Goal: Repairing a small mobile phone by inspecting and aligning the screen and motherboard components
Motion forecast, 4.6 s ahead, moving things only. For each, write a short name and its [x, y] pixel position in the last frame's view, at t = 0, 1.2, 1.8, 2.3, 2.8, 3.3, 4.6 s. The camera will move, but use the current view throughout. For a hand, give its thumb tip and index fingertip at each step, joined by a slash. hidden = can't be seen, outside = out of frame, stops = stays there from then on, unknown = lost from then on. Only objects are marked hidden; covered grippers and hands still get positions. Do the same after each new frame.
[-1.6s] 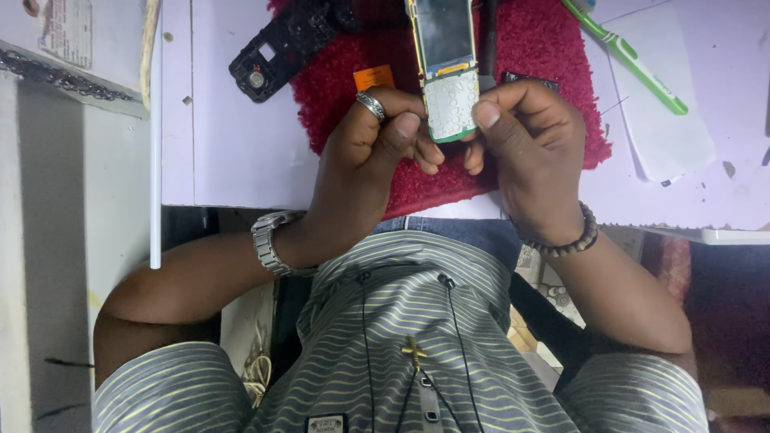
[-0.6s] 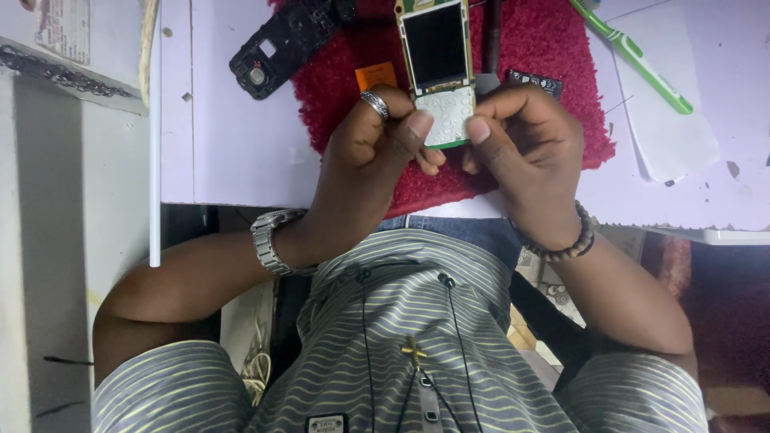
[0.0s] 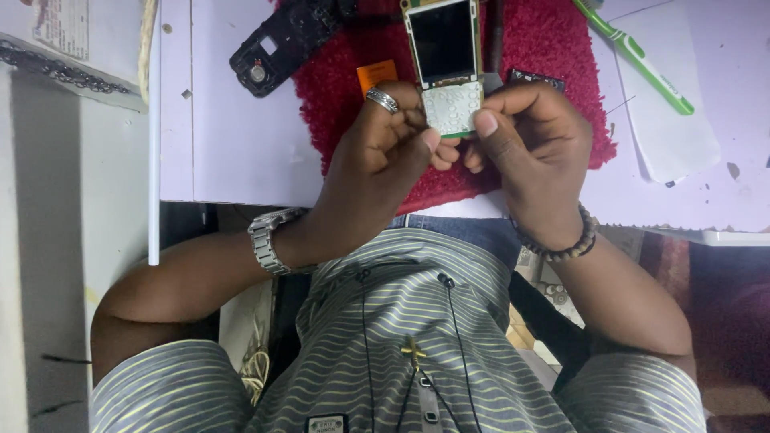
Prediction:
phone motherboard with screen and white keypad: [448, 66] [374, 102] [389, 110] [379, 109] [385, 112] [380, 110] [375, 109]
flat metal cutter blade: [490, 82] [490, 82] [471, 116] [457, 141] [443, 144] [450, 137] [484, 147]
left hand: [435, 137]/[436, 113] [354, 90]/[411, 73] [382, 97]/[425, 84] [410, 119]/[418, 85] [413, 122]/[424, 98] [405, 117]/[416, 88] [404, 119]/[414, 81]
right hand: [479, 115]/[484, 117] [493, 115]/[515, 123] [487, 80]/[492, 94] [460, 147]/[469, 143] [446, 151]/[457, 148] [452, 142]/[458, 128] [504, 169]/[453, 127]

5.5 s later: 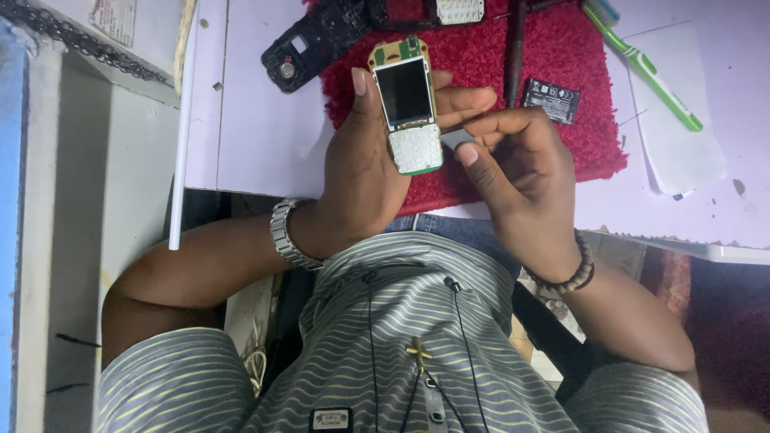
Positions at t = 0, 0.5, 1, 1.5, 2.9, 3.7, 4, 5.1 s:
flat metal cutter blade: [462, 141] [462, 141] [455, 150] [450, 150] [446, 160] [456, 148] [457, 149] [450, 161]
left hand: [353, 78]/[455, 79] [357, 76]/[460, 83] [365, 79]/[462, 109] [360, 80]/[450, 102] [358, 76]/[453, 107] [357, 79]/[452, 97] [356, 77]/[452, 97] [361, 89]/[460, 111]
right hand: [465, 147]/[478, 134] [465, 147]/[478, 135] [456, 160]/[473, 155] [455, 165]/[471, 156] [453, 175]/[465, 165] [460, 159]/[475, 155] [463, 162]/[482, 156] [457, 175]/[470, 172]

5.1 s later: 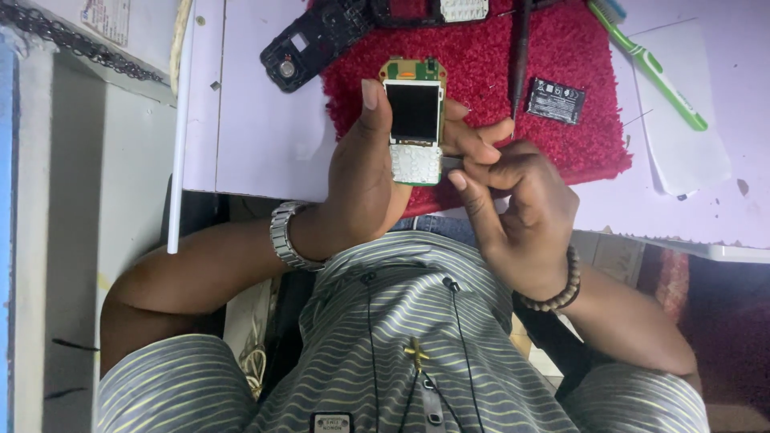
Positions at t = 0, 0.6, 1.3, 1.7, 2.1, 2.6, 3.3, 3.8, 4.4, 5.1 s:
phone motherboard with screen and white keypad: [414, 123] [416, 125] [416, 125] [414, 121] [415, 121] [415, 117] [405, 109] [411, 107] [403, 111] [407, 114]
left hand: [366, 92]/[466, 114] [369, 92]/[470, 136] [370, 88]/[468, 139] [370, 83]/[465, 113] [368, 82]/[463, 111] [367, 79]/[464, 107] [354, 78]/[446, 88] [360, 83]/[455, 59] [359, 86]/[435, 75] [359, 87]/[451, 78]
right hand: [461, 177]/[475, 175] [458, 179]/[478, 185] [455, 179]/[474, 189] [461, 177]/[485, 172] [474, 170]/[489, 160] [464, 172]/[467, 145] [454, 176]/[459, 170] [461, 168]/[460, 154] [451, 165]/[448, 154] [468, 145]/[472, 125]

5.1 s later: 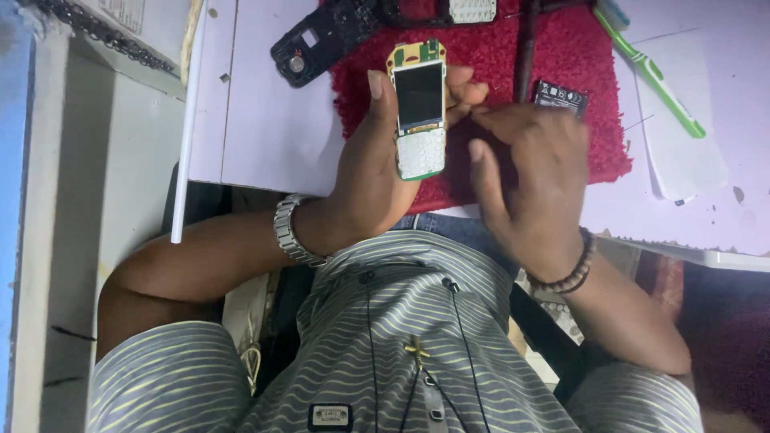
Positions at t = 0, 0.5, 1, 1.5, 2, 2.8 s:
phone motherboard with screen and white keypad: [420, 111] [481, 105] [477, 105] [447, 107] [464, 99] [458, 97]
left hand: [374, 81]/[464, 76] [442, 119]/[463, 112] [472, 135]/[481, 99] [460, 132]/[426, 54] [455, 123]/[471, 98] [369, 31]/outside
right hand: [478, 143]/[482, 124] [475, 147]/[479, 141] [486, 139]/[485, 146] [446, 164]/[461, 172] [431, 190]/[446, 162] [497, 126]/[500, 107]

